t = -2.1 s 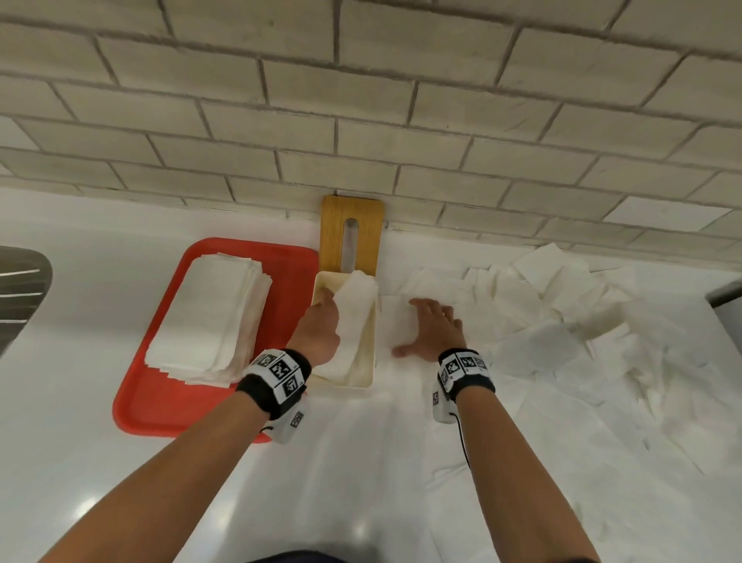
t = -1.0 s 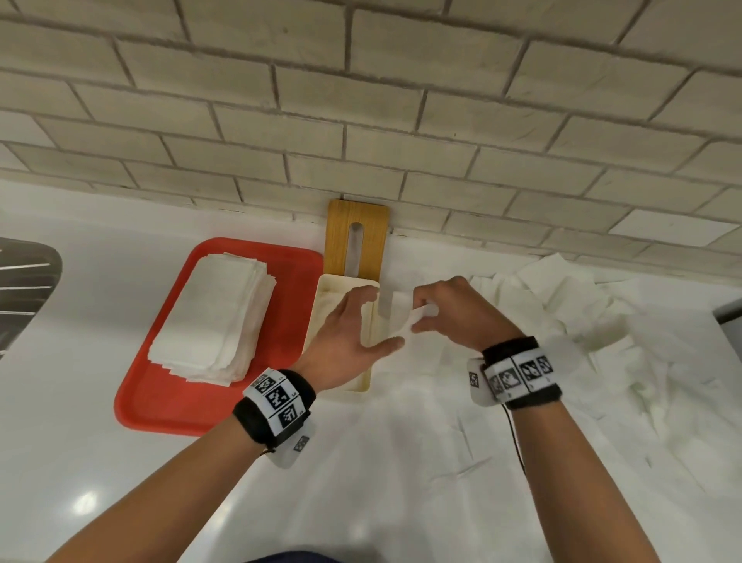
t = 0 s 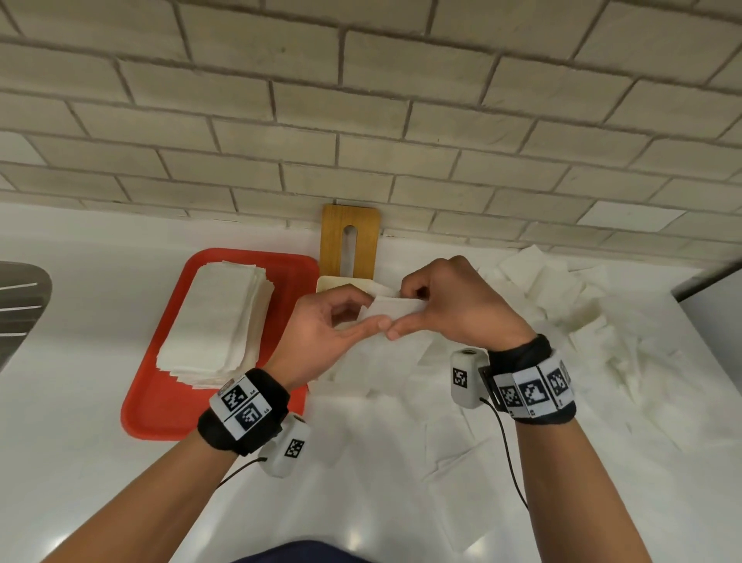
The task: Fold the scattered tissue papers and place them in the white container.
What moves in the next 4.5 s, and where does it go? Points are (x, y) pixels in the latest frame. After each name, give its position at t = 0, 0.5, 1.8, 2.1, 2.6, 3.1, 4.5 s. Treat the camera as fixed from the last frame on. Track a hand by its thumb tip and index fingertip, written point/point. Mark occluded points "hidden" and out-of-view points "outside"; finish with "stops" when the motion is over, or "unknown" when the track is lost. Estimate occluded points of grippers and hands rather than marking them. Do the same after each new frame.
white tissue paper: (385, 339) (351, 299) (341, 306) (346, 322) (346, 324) (357, 326) (357, 326)
left hand: (387, 319)/(378, 309) (336, 257)/(322, 249) (312, 339)/(332, 328) (322, 355)/(345, 352) (314, 359)/(326, 336) (338, 367)/(349, 353) (396, 350)/(385, 323)
right hand: (385, 340)/(411, 321) (370, 329)/(403, 302) (366, 326)/(359, 325) (363, 355)/(365, 358) (337, 359)/(346, 352) (385, 368)/(392, 315) (410, 366)/(419, 337)

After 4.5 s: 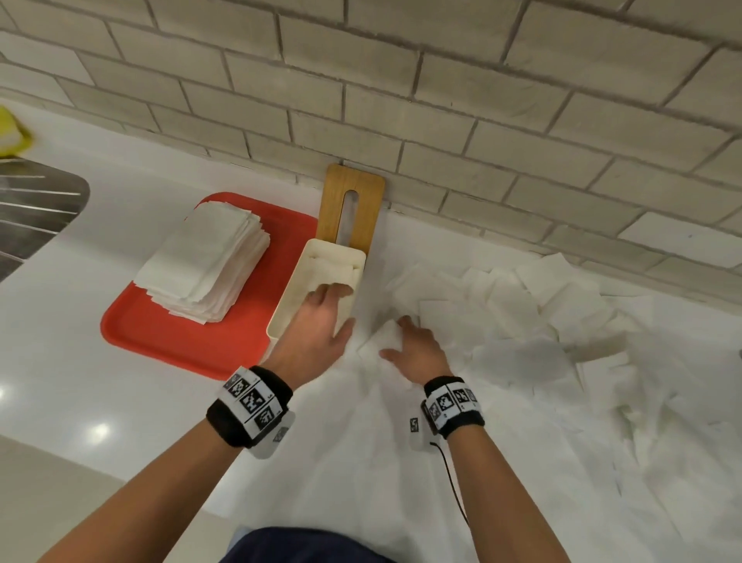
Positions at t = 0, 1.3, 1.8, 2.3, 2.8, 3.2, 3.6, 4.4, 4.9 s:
white tissue paper: (383, 341) (320, 293) (325, 300) (314, 276) (314, 276) (314, 276) (314, 276) hidden hidden
white tissue paper: hidden (421, 287) (433, 295) (418, 279) (405, 302) (402, 308) (384, 278) (320, 296) (314, 290)
left hand: (352, 322)/(350, 292) (297, 266)/(319, 265) (309, 307)/(330, 272) (401, 285)/(382, 256) (392, 282)/(372, 303) (392, 294)/(376, 313) (383, 284)/(382, 260) (308, 315)/(296, 303) (317, 327)/(315, 315)
right hand: (379, 349)/(400, 323) (315, 310)/(326, 302) (407, 300)/(442, 266) (432, 265)/(442, 257) (400, 289)/(416, 261) (401, 294)/(420, 284) (388, 241)/(409, 241) (332, 243)/(316, 234) (323, 275)/(323, 262)

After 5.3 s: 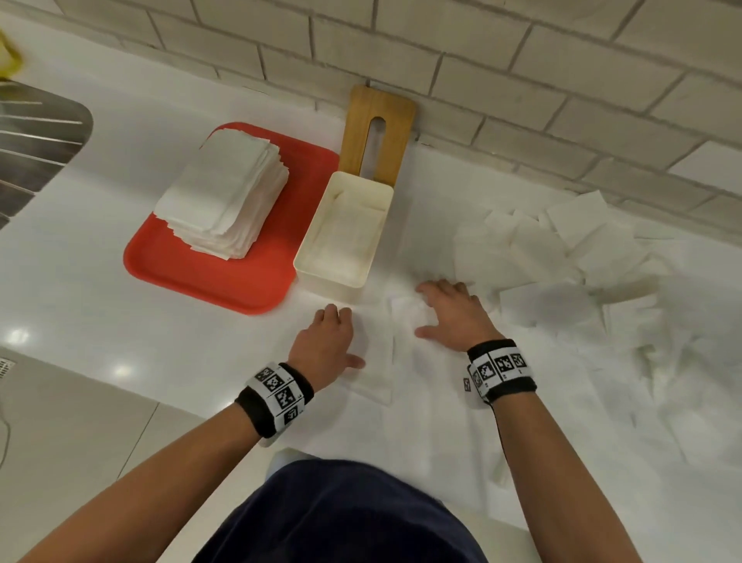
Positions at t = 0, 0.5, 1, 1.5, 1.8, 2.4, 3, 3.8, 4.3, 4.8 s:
white tissue paper: (369, 354) (374, 341) (438, 256) (448, 292) (425, 294) (386, 294) (382, 303) (475, 290) (476, 306) (430, 288)
white tissue paper: (420, 337) (457, 302) (439, 323) hidden hidden hidden hidden hidden hidden hidden
white tissue paper: hidden hidden hidden hidden hidden (422, 399) (468, 331) (480, 281) hidden hidden
left hand: (366, 362)/(345, 322) (364, 336)/(350, 327) (428, 265)/(425, 257) (437, 231)/(445, 248) (419, 261)/(414, 247) (371, 263)/(381, 258) (370, 265)/(374, 268) (472, 267)/(460, 274) (449, 249)/(469, 267) (393, 237)/(432, 254)
right hand: (417, 332)/(420, 296) (471, 282)/(476, 277) (463, 294)/(464, 292) (471, 266)/(483, 290) (475, 282)/(486, 283) (428, 393)/(446, 385) (517, 301)/(511, 307) (500, 277)/(532, 260) (517, 251)/(520, 250) (439, 230)/(451, 231)

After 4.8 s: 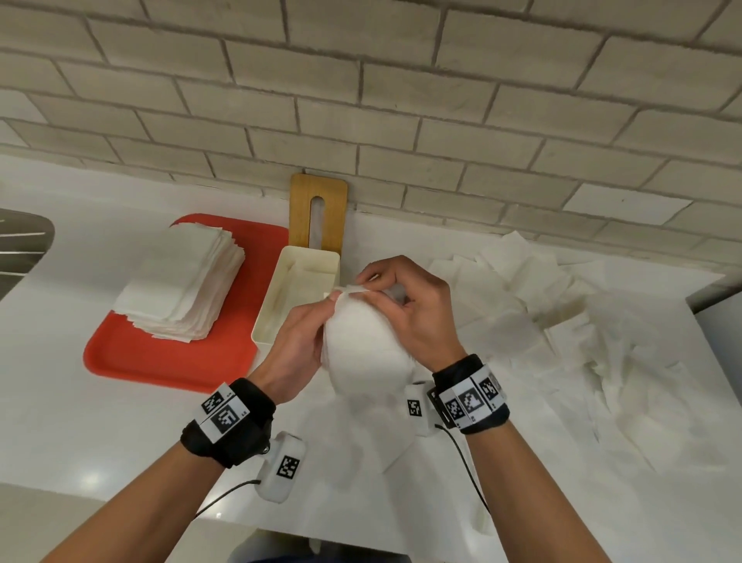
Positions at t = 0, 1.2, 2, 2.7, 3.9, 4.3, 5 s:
white tissue paper: (365, 342) (136, 283) (122, 227) (150, 227) (267, 289) (285, 294) (285, 294)
white tissue paper: hidden hidden hidden hidden hidden (321, 413) (321, 392)
white tissue paper: hidden hidden hidden hidden hidden (404, 401) (428, 370)
left hand: (331, 301)/(365, 311) (171, 258)/(187, 264) (155, 214)/(151, 235) (186, 209)/(191, 237) (271, 292)/(275, 273) (339, 399)/(332, 371) (314, 385)/(293, 355)
right hand: (365, 290)/(375, 290) (268, 243)/(272, 235) (285, 256)/(302, 245) (247, 225)/(257, 222) (302, 309)/(316, 302) (380, 391)/(399, 361) (415, 385)/(431, 355)

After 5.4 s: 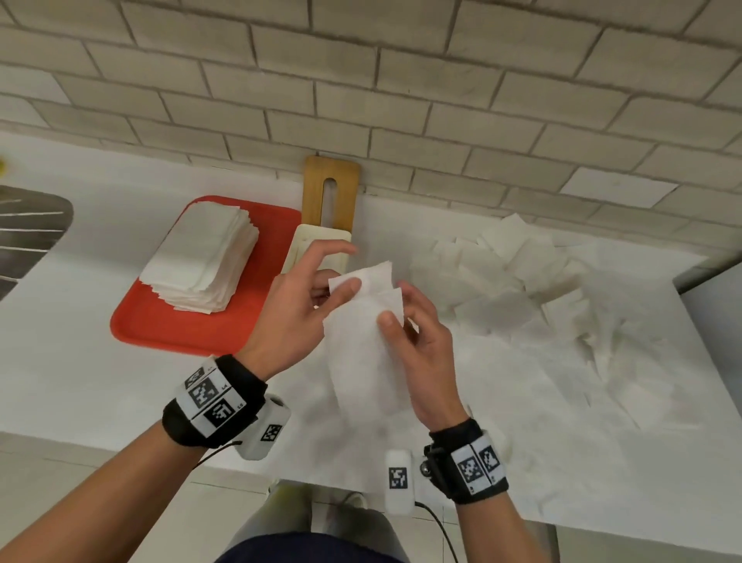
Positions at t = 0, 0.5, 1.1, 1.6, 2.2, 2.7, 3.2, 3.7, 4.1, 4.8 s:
white tissue paper: (364, 281) (346, 295) (315, 251) (312, 275) stops
white tissue paper: hidden hidden hidden hidden (477, 360) (499, 365) (499, 388) (536, 359) (515, 357) (397, 339)
left hand: (358, 283)/(357, 252) (319, 239)/(335, 232) (305, 213)/(308, 197) (324, 261)/(327, 242) (368, 276)/(366, 265) (481, 373)/(481, 345) (487, 380)/(487, 370) (479, 334)/(487, 323) (525, 328)/(509, 323) (401, 321)/(396, 318)
right hand: (384, 313)/(382, 320) (369, 267)/(367, 286) (316, 285)/(315, 276) (320, 292)/(320, 293) (494, 370)/(518, 346) (522, 378)/(533, 375) (524, 389)/(528, 382) (574, 339)/(568, 355) (547, 338)/(533, 340) (479, 355)/(493, 340)

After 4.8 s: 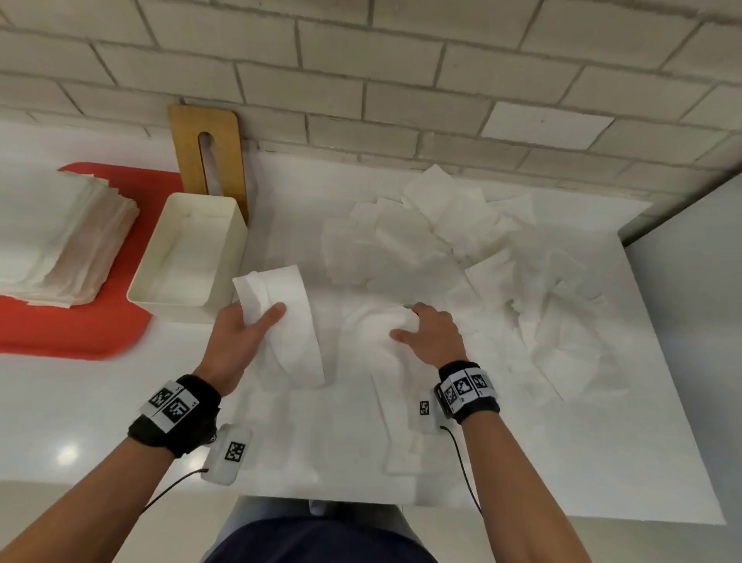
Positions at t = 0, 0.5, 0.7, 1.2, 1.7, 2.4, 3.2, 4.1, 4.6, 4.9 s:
white tissue paper: (284, 323) (315, 298) (303, 292) (305, 325) (271, 318) (316, 312) (267, 324) (104, 266) (114, 222) (177, 237)
white tissue paper: (380, 337) (380, 304) (344, 307) hidden hidden hidden hidden hidden hidden hidden
white tissue paper: hidden hidden hidden hidden (347, 306) (320, 290) hidden hidden hidden hidden
left hand: (279, 304)/(279, 299) (314, 285)/(336, 287) (313, 282)/(339, 284) (283, 294)/(293, 286) (238, 286)/(257, 281) (277, 278)/(303, 272) (215, 276)/(253, 274) (26, 219)/(92, 221) (76, 158)/(95, 158) (159, 195)/(171, 177)
right hand: (391, 331)/(411, 312) (399, 268)/(402, 263) (364, 311)/(367, 307) (357, 311)/(358, 302) (369, 304)/(362, 298) (298, 312)/(324, 272) (258, 287)/(280, 279) (107, 218)/(128, 221) (122, 256)/(117, 246) (183, 270)/(186, 264)

